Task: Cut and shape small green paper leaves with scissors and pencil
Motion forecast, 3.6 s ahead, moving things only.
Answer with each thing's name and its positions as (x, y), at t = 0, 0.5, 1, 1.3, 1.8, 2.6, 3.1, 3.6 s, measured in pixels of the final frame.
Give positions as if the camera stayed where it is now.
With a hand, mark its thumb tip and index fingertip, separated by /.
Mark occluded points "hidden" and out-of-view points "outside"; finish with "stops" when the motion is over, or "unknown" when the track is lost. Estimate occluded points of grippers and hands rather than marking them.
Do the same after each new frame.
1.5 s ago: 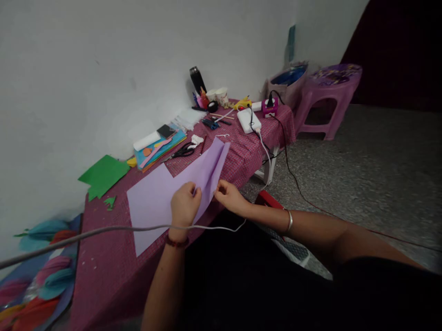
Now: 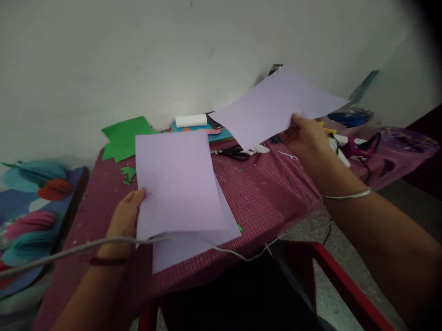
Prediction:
lavender paper sheet: (276, 106) (229, 104) (232, 119) (237, 118) stops
lavender paper sheet: (178, 184) (182, 201) (183, 199) (182, 192) (191, 200) (189, 207) (181, 198) (183, 195)
small green paper scrap: (240, 227) (240, 227) (240, 227) (240, 227) (240, 227) (233, 228) (228, 228) (228, 227)
left hand: (149, 192)/(151, 196) (149, 201)/(148, 204) (157, 196)/(144, 191) (158, 194)/(151, 185) (164, 204)/(161, 195) (203, 249)/(208, 235) (189, 230)/(188, 233) (188, 234)/(188, 235)
right hand: (289, 118)/(291, 113) (253, 104)/(251, 102) (248, 114)/(243, 119) (250, 120)/(246, 122) (234, 179)/(229, 180) (245, 226)/(236, 224) (242, 233)/(235, 225) (238, 219)/(238, 222)

